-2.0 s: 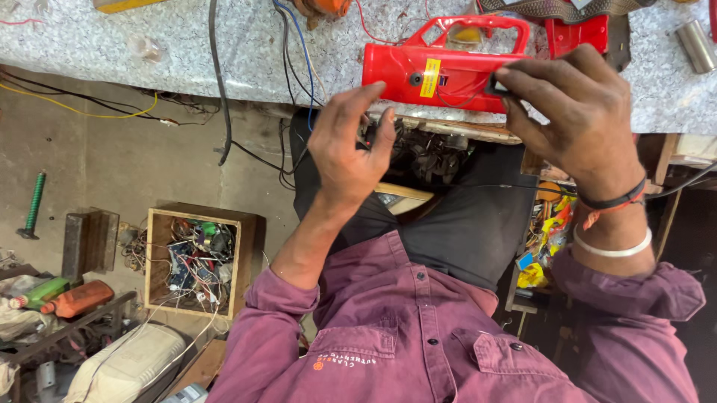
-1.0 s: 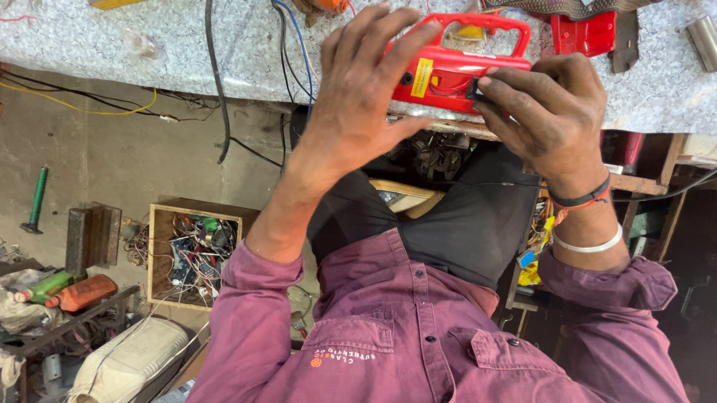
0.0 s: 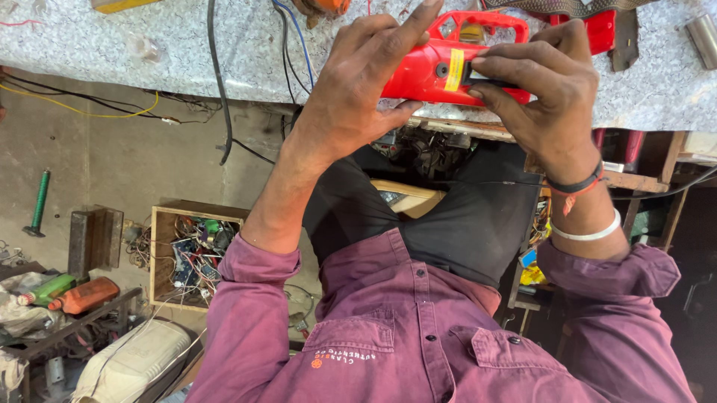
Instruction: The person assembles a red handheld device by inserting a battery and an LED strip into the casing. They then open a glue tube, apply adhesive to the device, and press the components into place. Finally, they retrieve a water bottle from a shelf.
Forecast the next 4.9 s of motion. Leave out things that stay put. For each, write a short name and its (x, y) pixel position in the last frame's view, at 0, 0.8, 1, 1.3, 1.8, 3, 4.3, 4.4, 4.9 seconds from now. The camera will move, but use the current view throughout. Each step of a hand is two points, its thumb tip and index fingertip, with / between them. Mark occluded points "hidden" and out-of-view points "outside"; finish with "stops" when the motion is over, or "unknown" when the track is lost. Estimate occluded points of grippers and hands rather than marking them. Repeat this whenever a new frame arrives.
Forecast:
black-framed LED strip module: (484, 75) (476, 86) (475, 86) stops
left hand: (413, 105)/(425, 12) (449, 87)/(435, 49) (444, 77)/(431, 52) (447, 83)/(433, 51) (446, 77)/(435, 51) (445, 78)/(436, 45) (435, 90)/(429, 64) (435, 88)/(431, 56) (438, 77)/(433, 52)
right hand: (477, 95)/(484, 70) (495, 105)/(502, 86) (497, 106)/(508, 78) (496, 107)/(504, 88) (493, 105)/(505, 82) (508, 81)/(531, 54) (477, 114)/(511, 76) stops

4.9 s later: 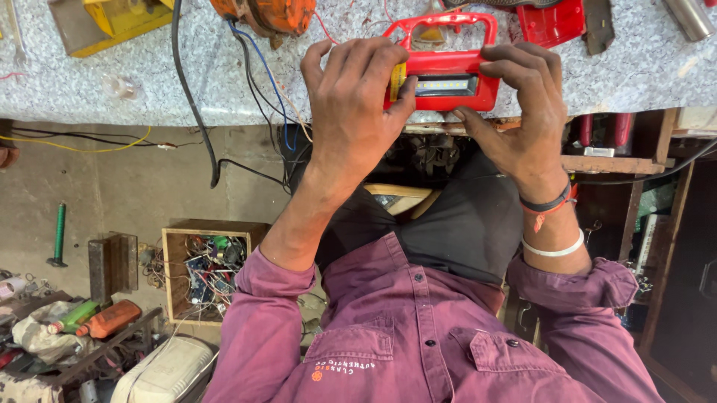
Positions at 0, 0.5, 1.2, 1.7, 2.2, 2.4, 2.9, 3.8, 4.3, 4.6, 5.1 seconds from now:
left hand: (411, 80)/(401, 56) (421, 118)/(402, 84) (461, 154)/(407, 82) (456, 151)/(408, 90) (455, 155)/(409, 90) (454, 152)/(410, 89) (452, 148)/(413, 80) (403, 113)/(384, 84) (442, 129)/(410, 80) (449, 134)/(411, 77) (447, 129)/(406, 66)
right hand: (458, 107)/(491, 71) (461, 107)/(485, 79) (470, 149)/(474, 96) (469, 163)/(479, 89) (469, 163)/(482, 87) (469, 160)/(484, 87) (469, 164)/(483, 87) (541, 94)/(553, 66) (469, 149)/(476, 83) (470, 160)/(480, 86) (482, 158)/(483, 80)

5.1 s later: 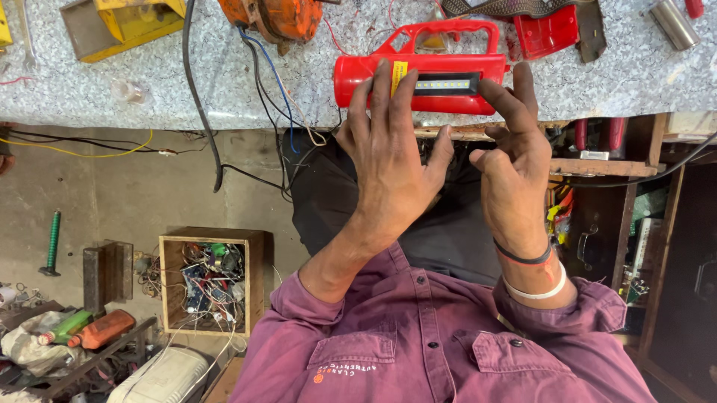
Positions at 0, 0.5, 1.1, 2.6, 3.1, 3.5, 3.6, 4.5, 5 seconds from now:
red plastic torch casing with handle: (421, 71) (436, 73) (418, 83) stops
black-framed LED strip module: (444, 84) (452, 77) (411, 64) (438, 80) (415, 48) (382, 65) (381, 75) (388, 79) hidden
left hand: (448, 133)/(409, 72) (451, 94)/(449, 57) (419, 70)/(413, 39) (442, 95)/(439, 36) (426, 49)/(422, 9) (384, 63)/(368, 18) (382, 76)/(362, 32) (382, 110)/(333, 76) (316, 272)/(301, 277)
right hand: (482, 161)/(483, 86) (475, 160)/(476, 83) (467, 135)/(497, 74) (478, 132)/(509, 78) (486, 118)/(514, 74) (488, 115)/(519, 75) (489, 115)/(517, 74) (532, 118)/(565, 86) (342, 224)/(337, 220)

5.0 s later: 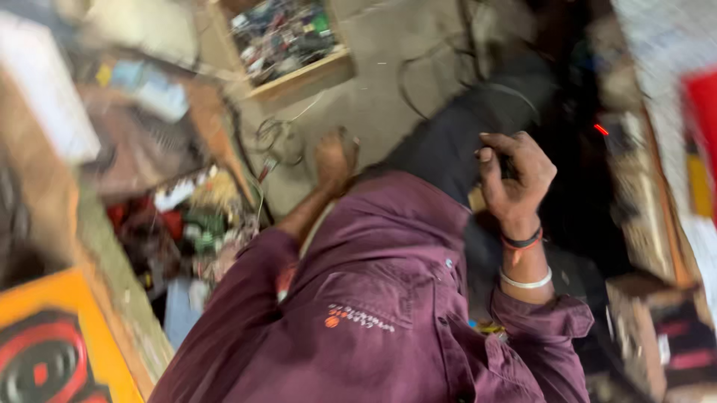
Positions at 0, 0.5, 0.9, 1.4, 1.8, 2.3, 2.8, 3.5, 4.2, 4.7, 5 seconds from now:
small white glue bottle: hidden hidden hidden hidden hidden hidden hidden (249, 61) (571, 252) (681, 302) outside
white glue nozzle cap: hidden hidden hidden hidden hidden hidden hidden hidden (590, 245) outside outside
left hand: (360, 139)/(345, 126) (373, 152)/(363, 140) (434, 97)/(427, 88) (358, 142)/(352, 132) (299, 79)/(298, 83) (239, 25)/(235, 26) (257, 36)/(251, 26) (256, 58)/(242, 50) (577, 273)/(601, 248) outside outside
right hand: (487, 147)/(488, 140) (427, 114)/(431, 95) (496, 81)/(500, 75) (530, 111)/(534, 107) (519, 135)/(531, 127) (492, 162)/(492, 159) (493, 168)/(492, 165) (478, 164)/(484, 157) (565, 259)/(570, 233) (688, 323)/(654, 264) outside/(700, 259)

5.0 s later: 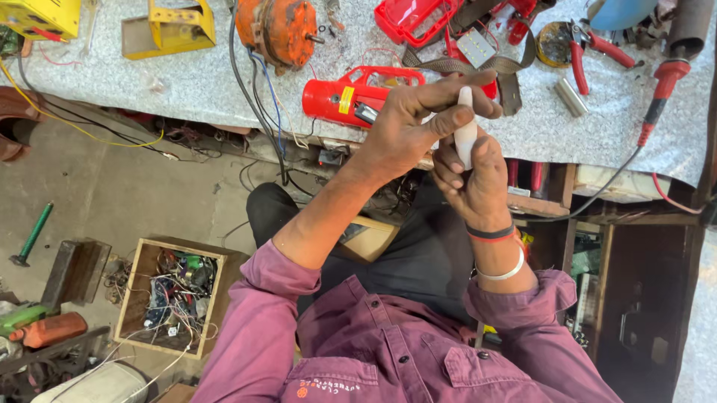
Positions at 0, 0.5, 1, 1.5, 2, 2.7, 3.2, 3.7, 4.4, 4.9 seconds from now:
small white glue bottle: (465, 143) (451, 144) (462, 158) (458, 172) (432, 145) (451, 126) (449, 146) (447, 156) (446, 134) (437, 126)
white glue nozzle cap: (465, 102) (455, 102) hidden hidden hidden (468, 102) hidden hidden (457, 120) (466, 92)
left hand: (465, 119)/(487, 92) (453, 115)/(477, 95) (524, 94)/(497, 135) (525, 105)/(470, 144) (464, 81)/(416, 113) (446, 139)/(449, 114) (462, 148)/(450, 125) (474, 160)/(459, 147) (490, 149)/(472, 127) (482, 132)/(444, 112)
right hand: (494, 143)/(449, 139) (481, 146)/(436, 139) (483, 150)/(441, 161) (474, 163)/(444, 162) (419, 156)/(414, 142) (453, 128)/(459, 100) (482, 90)/(476, 120) (498, 106)/(511, 150) (528, 56)/(537, 111) (470, 106)/(461, 76)

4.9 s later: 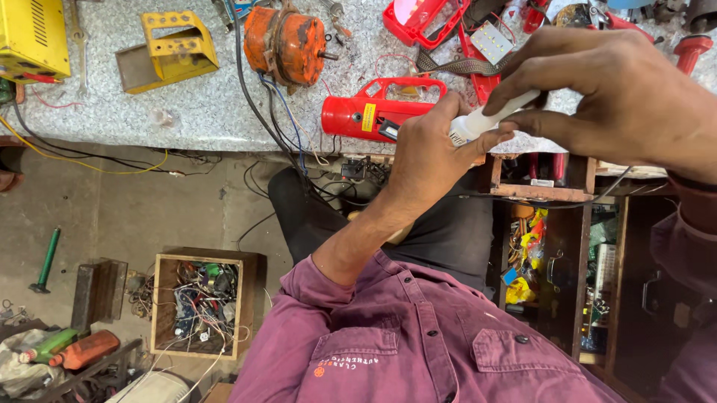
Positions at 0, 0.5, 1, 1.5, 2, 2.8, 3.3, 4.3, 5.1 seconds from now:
small white glue bottle: (462, 132) (460, 126) (467, 120) (464, 162) (474, 147) (475, 138) (467, 129) (456, 149) (470, 126)
white glue nozzle cap: (502, 111) (507, 94) (534, 84) (550, 106) (547, 134) (517, 124) (515, 118) (477, 141) (497, 108)
left hand: (510, 136)/(467, 117) (506, 132)/(465, 111) (498, 130)/(469, 107) (479, 177)/(476, 141) (482, 160)/(480, 128) (500, 150)/(483, 118) (475, 142)/(468, 108) (474, 167)/(467, 128) (473, 133)/(464, 108)
right hand: (508, 125)/(496, 95) (515, 108)/(510, 78) (549, 82)/(536, 64) (577, 108)/(566, 87) (559, 143)/(557, 119) (532, 148)/(529, 107) (519, 145)/(538, 111) (491, 156)/(499, 123) (574, 55)/(516, 71)

